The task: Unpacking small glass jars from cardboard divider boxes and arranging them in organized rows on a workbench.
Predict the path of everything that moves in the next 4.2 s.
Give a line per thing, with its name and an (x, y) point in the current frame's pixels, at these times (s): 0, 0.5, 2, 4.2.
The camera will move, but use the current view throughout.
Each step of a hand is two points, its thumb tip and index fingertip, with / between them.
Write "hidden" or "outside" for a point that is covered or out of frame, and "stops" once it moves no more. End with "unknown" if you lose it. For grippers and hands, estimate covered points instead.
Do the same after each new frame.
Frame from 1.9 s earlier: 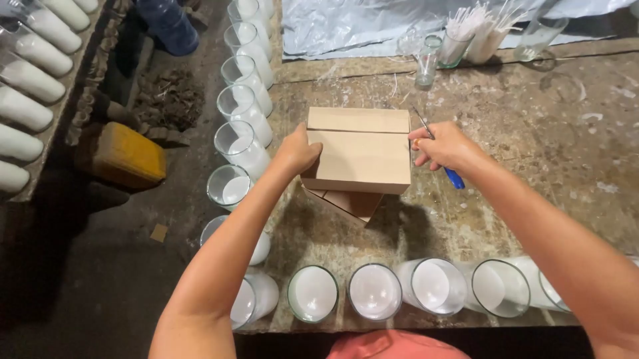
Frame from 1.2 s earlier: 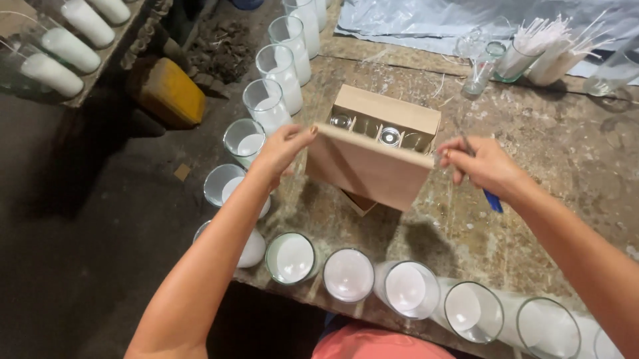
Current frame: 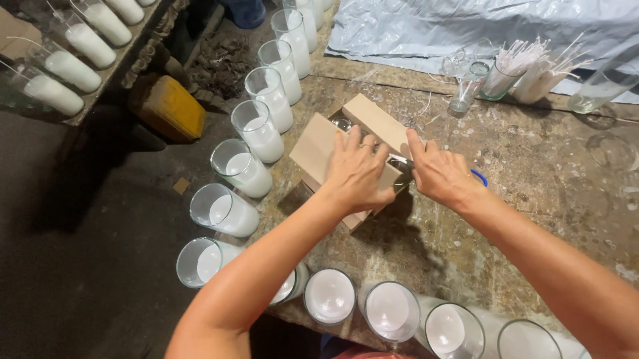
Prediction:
cardboard divider box: (353, 152) (343, 160) (351, 160) (283, 152)
blue-handled scissors: (439, 170) (425, 159) (331, 146) (286, 153)
left hand: (392, 192)/(382, 149) (330, 223)/(324, 191) (343, 152)/(341, 154) (286, 174)/(281, 161)
right hand: (415, 171)/(409, 134) (389, 159)/(407, 152) (375, 186)/(376, 184) outside

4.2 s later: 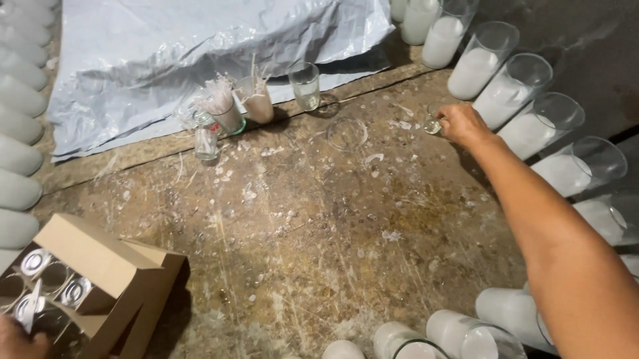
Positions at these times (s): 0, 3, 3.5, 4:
small clear glass jar: hidden (456, 141) (447, 130) (447, 136)
right hand: (443, 122)/(436, 116) (444, 154)/(455, 135) (437, 137)/(445, 114) (389, 103)/(386, 88)

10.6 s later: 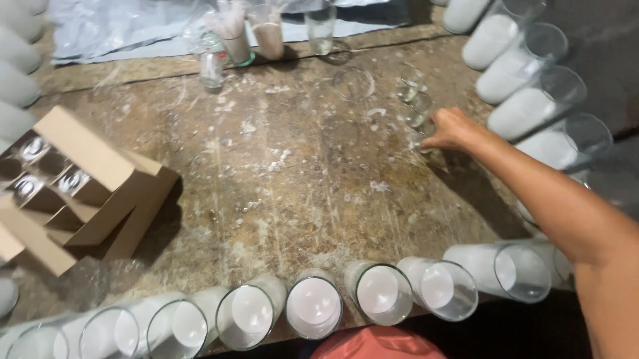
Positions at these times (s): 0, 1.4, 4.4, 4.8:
small clear glass jar: (427, 140) (414, 140) stops
left hand: (151, 336)/(160, 321) outside outside unknown
right hand: (421, 147)/(430, 127) (67, 183)/(48, 165) (301, 180)/(290, 143) (46, 188)/(40, 176)

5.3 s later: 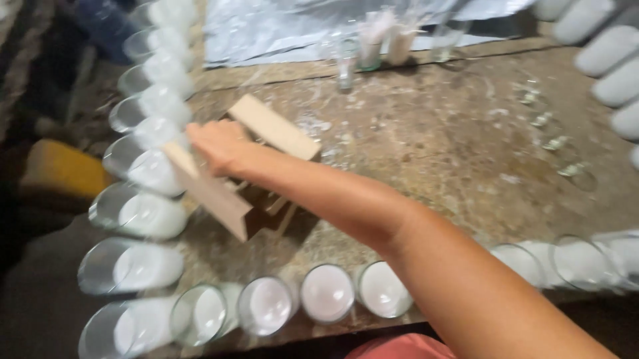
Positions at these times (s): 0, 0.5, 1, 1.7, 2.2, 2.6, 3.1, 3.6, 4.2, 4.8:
blue-handled scissors: (281, 289) (352, 176) (586, 124) (590, 172) (611, 154) (634, 124) (454, 226) (567, 279) outside outside
small clear glass jar: (297, 137) (431, 90) (603, 150) (578, 193) (582, 188) stops
right hand: (212, 160)/(201, 141) (505, 71)/(452, 59) outside/(616, 137) outside outside (594, 160)/(573, 145) (453, 243)/(416, 239) outside/(605, 297) outside outside

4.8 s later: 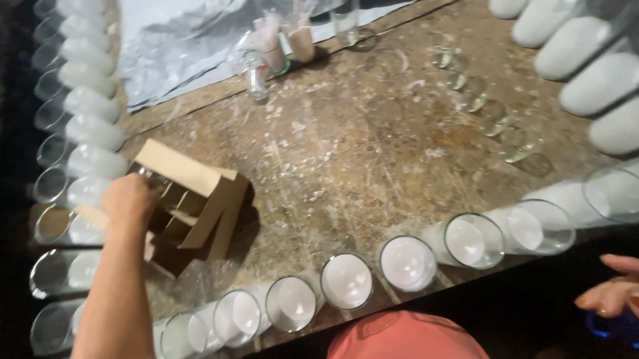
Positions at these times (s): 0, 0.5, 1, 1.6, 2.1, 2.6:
blue-handled scissors: (617, 321) (618, 319) (620, 316) outside outside outside
small clear glass jar: hidden hidden (191, 142) (476, 138) (463, 123) (470, 134)
left hand: (150, 194)/(149, 194) (162, 190)/(169, 188) (187, 146)/(184, 154) (471, 143)/(465, 154) (456, 129)/(459, 134) (468, 140)/(458, 149)

